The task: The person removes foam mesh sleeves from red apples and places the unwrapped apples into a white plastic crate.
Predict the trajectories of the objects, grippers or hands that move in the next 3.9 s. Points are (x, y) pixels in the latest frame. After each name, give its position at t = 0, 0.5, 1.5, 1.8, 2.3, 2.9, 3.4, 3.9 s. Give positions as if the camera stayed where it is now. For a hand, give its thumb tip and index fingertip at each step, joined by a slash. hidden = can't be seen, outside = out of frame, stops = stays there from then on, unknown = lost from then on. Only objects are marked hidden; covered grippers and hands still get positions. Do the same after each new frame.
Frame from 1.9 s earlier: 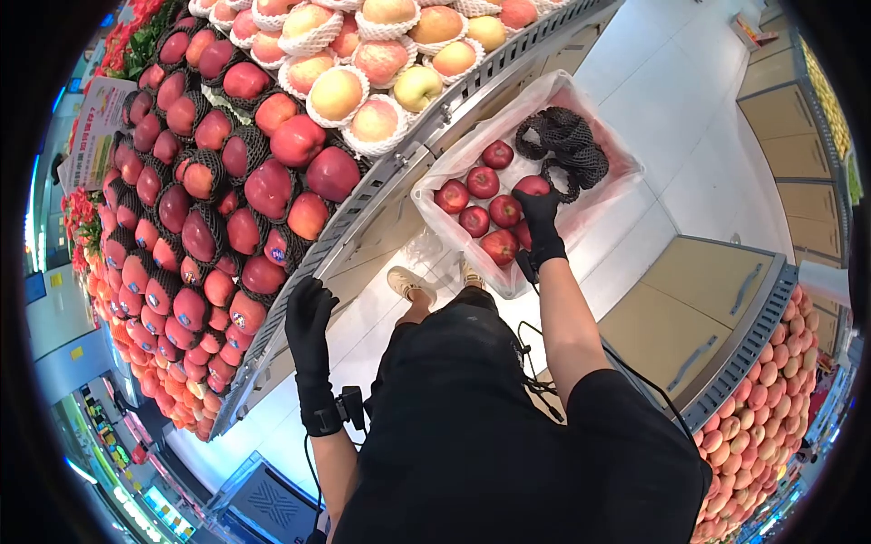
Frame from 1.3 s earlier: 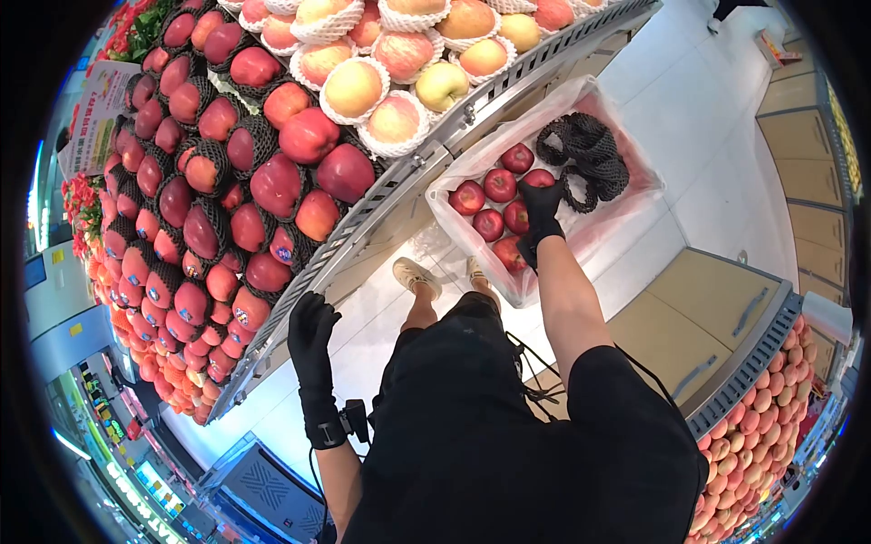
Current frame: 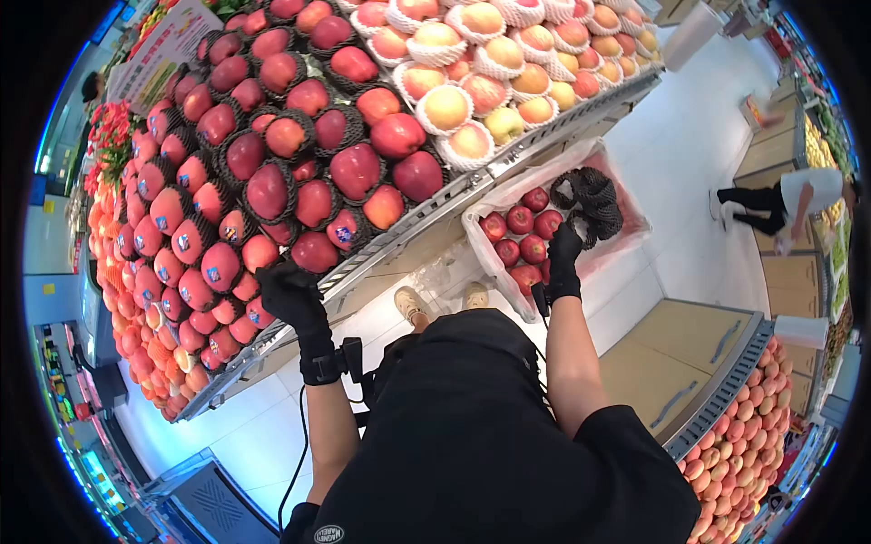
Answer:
black foam mesh sleeve: (271, 192) (271, 192) (271, 192) (272, 195) (268, 197) (274, 202) (253, 181) (249, 180)
left hand: (271, 268)/(291, 267) (243, 274)/(267, 276) (232, 272)/(231, 261) (249, 251)/(237, 232) (265, 221)/(238, 201) (262, 224)/(243, 212) (251, 213)/(237, 206) (235, 213)/(237, 210)
right hand: (556, 227)/(553, 233) (488, 185)/(483, 203) (272, 205)/(279, 170) (270, 200)/(277, 162) (265, 197)/(273, 166) (261, 197)/(273, 165) (246, 221)/(251, 152) (242, 231)/(239, 169)

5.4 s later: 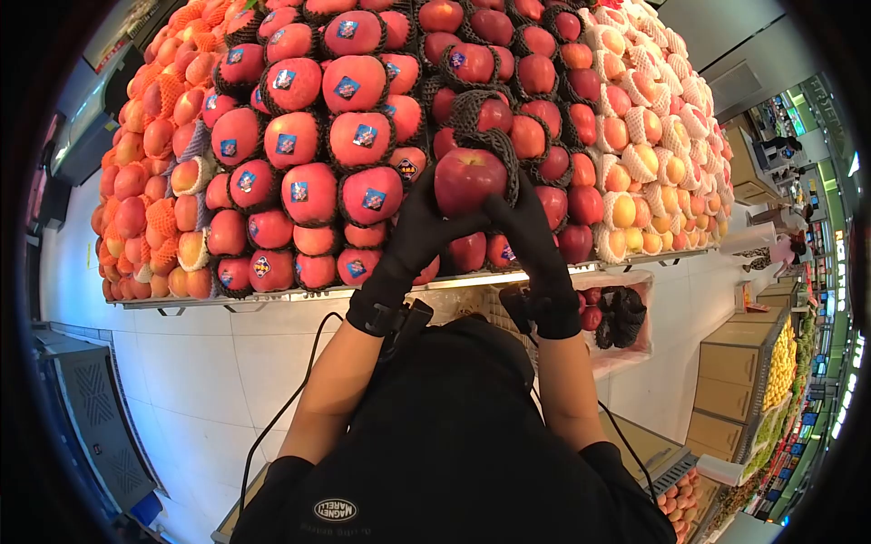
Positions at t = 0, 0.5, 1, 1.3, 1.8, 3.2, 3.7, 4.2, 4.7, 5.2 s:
large red apple: (470, 182) (478, 177) (469, 176) (480, 174) (470, 174) (499, 191) (537, 232) (567, 246) (578, 260) (588, 267)
black foam mesh sleeve: (495, 155) (513, 150) (528, 163) (524, 174) (527, 170) (573, 228) (616, 293) (604, 348) (651, 325) (642, 318)
left hand: (484, 219)/(464, 166) (472, 223)/(445, 155) (462, 199)/(446, 160) (463, 196)/(450, 154) (500, 215)/(456, 144) (528, 227)/(512, 179) (544, 239)/(542, 235) (587, 258)/(568, 249) (598, 268)/(582, 263) (608, 289)/(589, 257)
right hand: (490, 199)/(492, 164) (502, 196)/(502, 164) (510, 180)/(516, 160) (508, 189)/(505, 174) (495, 207)/(516, 166) (592, 228)/(569, 229) (623, 299)/(615, 296) (594, 351)/(595, 352) (651, 324)/(648, 321) (634, 316)/(630, 318)

